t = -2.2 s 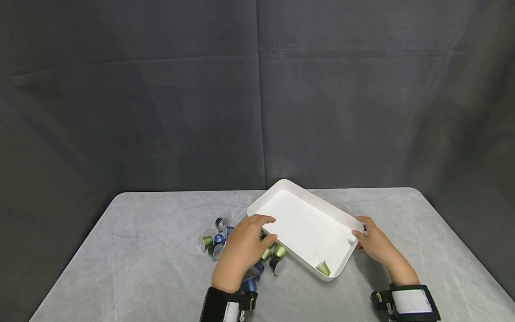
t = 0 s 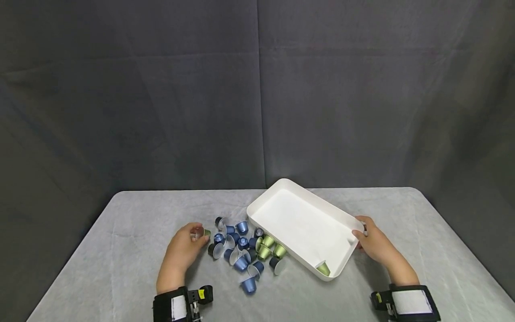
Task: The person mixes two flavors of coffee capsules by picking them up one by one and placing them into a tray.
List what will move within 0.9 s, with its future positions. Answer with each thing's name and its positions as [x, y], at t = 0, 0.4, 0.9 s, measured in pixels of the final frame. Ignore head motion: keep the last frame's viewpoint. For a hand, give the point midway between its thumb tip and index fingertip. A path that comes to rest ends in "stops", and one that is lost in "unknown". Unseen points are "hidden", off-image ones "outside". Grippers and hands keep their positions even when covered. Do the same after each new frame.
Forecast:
green coffee capsule: [200, 233] [218, 229] [250, 230]
left hand: [208, 226] [228, 223] [255, 226]

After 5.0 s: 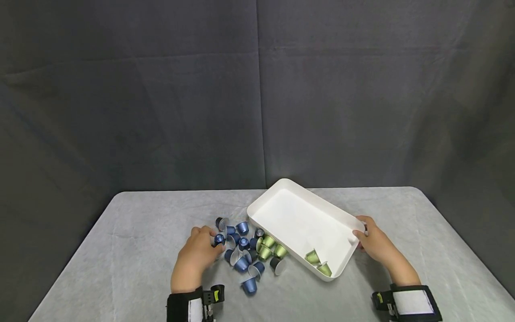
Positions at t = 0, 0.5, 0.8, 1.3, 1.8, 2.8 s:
black coffee capsule: hidden [214, 249] [214, 248] [213, 247] [215, 228] [245, 224]
left hand: [223, 235] [218, 243] [218, 246] [215, 238] [218, 221] [251, 218]

